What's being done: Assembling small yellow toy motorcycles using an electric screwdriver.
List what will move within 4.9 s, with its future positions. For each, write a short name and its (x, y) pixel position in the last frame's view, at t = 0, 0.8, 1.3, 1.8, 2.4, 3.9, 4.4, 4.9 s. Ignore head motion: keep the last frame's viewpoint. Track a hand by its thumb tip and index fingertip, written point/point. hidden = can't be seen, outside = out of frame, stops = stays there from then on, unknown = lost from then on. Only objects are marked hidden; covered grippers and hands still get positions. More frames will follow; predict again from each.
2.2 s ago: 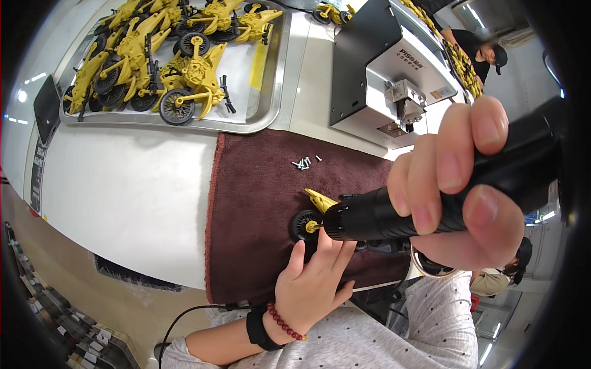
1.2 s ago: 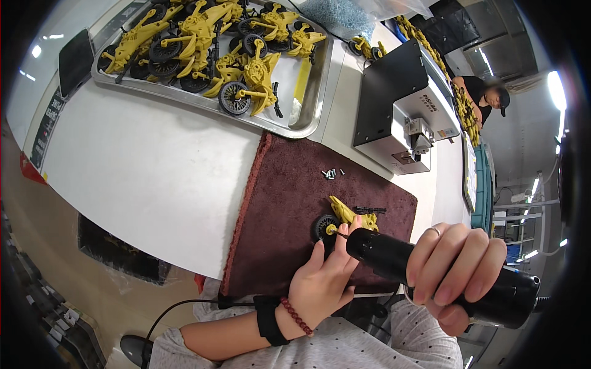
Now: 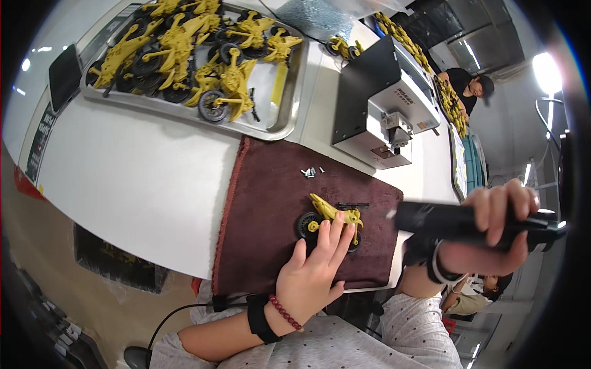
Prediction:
black electric screwdriver: (476, 224) (472, 155) (472, 156) (472, 148) (437, 185) (416, 164) (440, 182) (430, 171)
yellow toy motorcycle: (335, 221) (320, 225) (319, 225) (320, 226) (319, 227) (330, 223) stops
left hand: (338, 279)/(346, 233) (330, 282)/(334, 234) (330, 282)/(334, 235) (328, 285)/(336, 235) (332, 281)/(337, 234) (336, 280)/(343, 231) stops
right hand: (522, 240)/(534, 207) (502, 151)/(504, 131) (503, 154)/(506, 129) (498, 140)/(498, 114) (483, 195)/(490, 155) (428, 163)/(435, 142) (443, 210)/(458, 146) (432, 187)/(444, 153)

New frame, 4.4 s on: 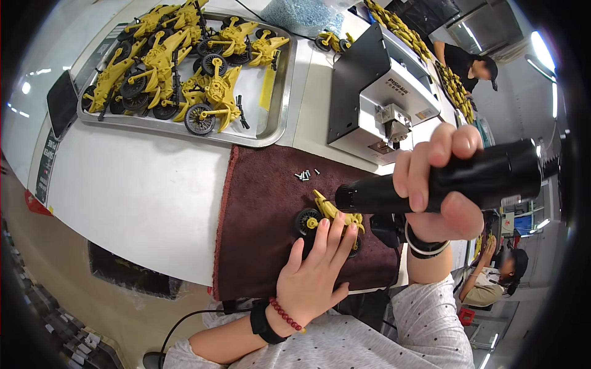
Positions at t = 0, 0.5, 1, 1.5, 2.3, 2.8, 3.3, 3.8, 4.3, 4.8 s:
black electric screwdriver: (441, 184) (430, 171) (442, 173) (478, 248) (463, 261) (457, 262) (456, 259) (456, 252) (455, 264) (453, 265)
yellow toy motorcycle: (334, 219) (334, 220) (331, 220) (347, 227) (365, 260) (360, 246) (328, 264) (111, 287) hidden hidden
left hand: (344, 281)/(352, 231) (343, 281)/(351, 230) (342, 281)/(348, 230) (281, 305)/(299, 250) (340, 267)/(357, 251) (323, 275)/(362, 269) (304, 274)/(282, 195) (106, 289)/(99, 264) (223, 138)/(214, 98) (210, 89)/(241, 65)
right hand: (446, 216)/(461, 141) (433, 190)/(447, 149) (465, 177)/(460, 105) (489, 252)/(500, 219) (477, 268)/(486, 244) (470, 269)/(480, 245) (469, 267)/(477, 245) (473, 255)/(478, 237) (477, 268)/(480, 248) (467, 269)/(473, 249)

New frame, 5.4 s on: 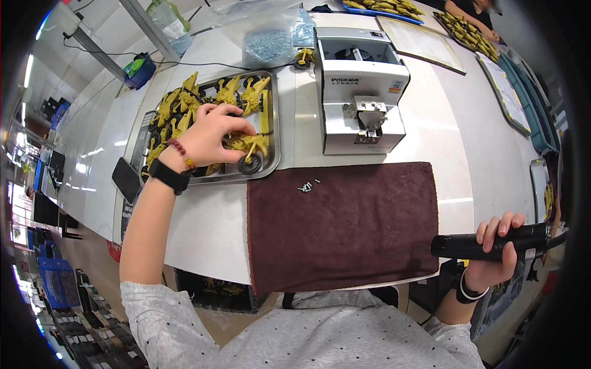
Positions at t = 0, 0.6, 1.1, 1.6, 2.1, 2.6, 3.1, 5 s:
black electric screwdriver: (489, 244) (486, 239) (478, 217) (474, 131) (437, 104) (425, 99) (404, 86) (392, 92)
yellow toy motorcycle: (242, 143) (347, 228) (347, 231) (348, 233) stops
left hand: (236, 154)/(249, 136) (344, 260)/(340, 219) (380, 282)/(350, 225) (377, 280)/(362, 234) (378, 276)/(364, 235) (378, 276)/(366, 235) stops
right hand: (508, 247)/(514, 220) (505, 245)/(512, 214) (513, 223)/(519, 188) (547, 117)/(532, 80) (497, 70)/(479, 40) (479, 62)/(457, 29) (421, 7)/outside (395, 7)/(374, 0)

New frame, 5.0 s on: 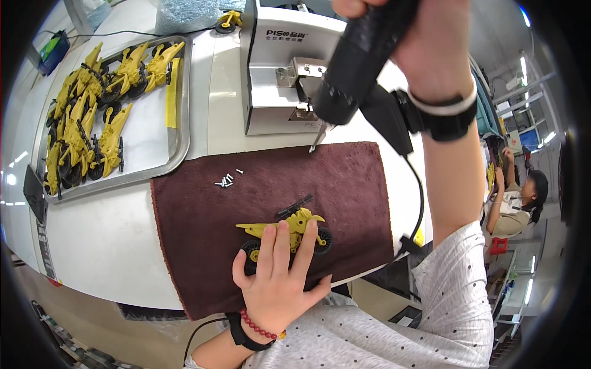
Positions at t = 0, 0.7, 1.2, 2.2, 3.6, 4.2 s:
black electric screwdriver: (365, 46) (426, 213) (412, 237) (428, 263) (462, 217) (453, 225)
yellow toy motorcycle: (288, 231) (288, 234) (288, 234) (288, 227) (260, 238) (300, 274)
left hand: (325, 275)/(310, 229) (324, 274)/(309, 232) (325, 272)/(309, 231) (321, 274)/(318, 231) (220, 289)/(232, 213) (308, 308)/(309, 277)
right hand: outside (468, 236)/(491, 181) (426, 285)/(459, 244) (437, 325)/(458, 305) (510, 237)/(519, 202) (503, 250)/(507, 226)

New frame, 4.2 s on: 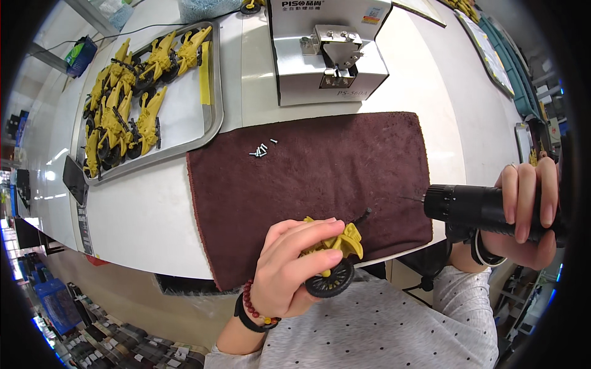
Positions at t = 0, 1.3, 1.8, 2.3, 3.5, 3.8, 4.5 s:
black electric screwdriver: (494, 208) (501, 212) (505, 196) (471, 43) outside (476, 150) (408, 148)
yellow toy motorcycle: (331, 247) (311, 211) (310, 200) (311, 205) (314, 204) stops
left hand: (334, 285)/(340, 251) (314, 255)/(321, 248) (359, 260)/(345, 206) (353, 256)/(341, 209) (352, 255)/(345, 209) (352, 253)/(345, 210) (353, 253)/(340, 219)

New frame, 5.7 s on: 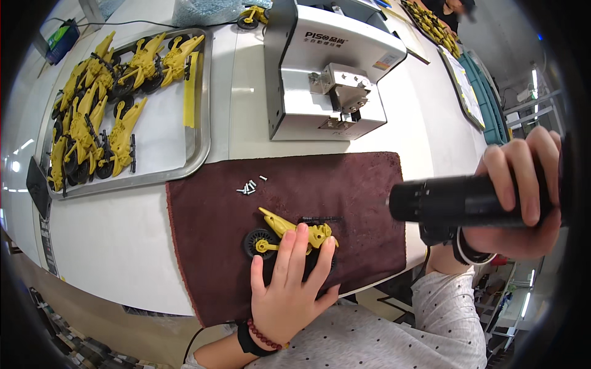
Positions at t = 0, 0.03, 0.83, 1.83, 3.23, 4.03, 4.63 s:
black electric screwdriver: (476, 199) (476, 190) (449, 91) (477, 144) (428, 51) (412, 232) (379, 278)
right hand: (543, 236)/(560, 182) (549, 222)/(561, 174) (531, 71)/(513, 31) unknown

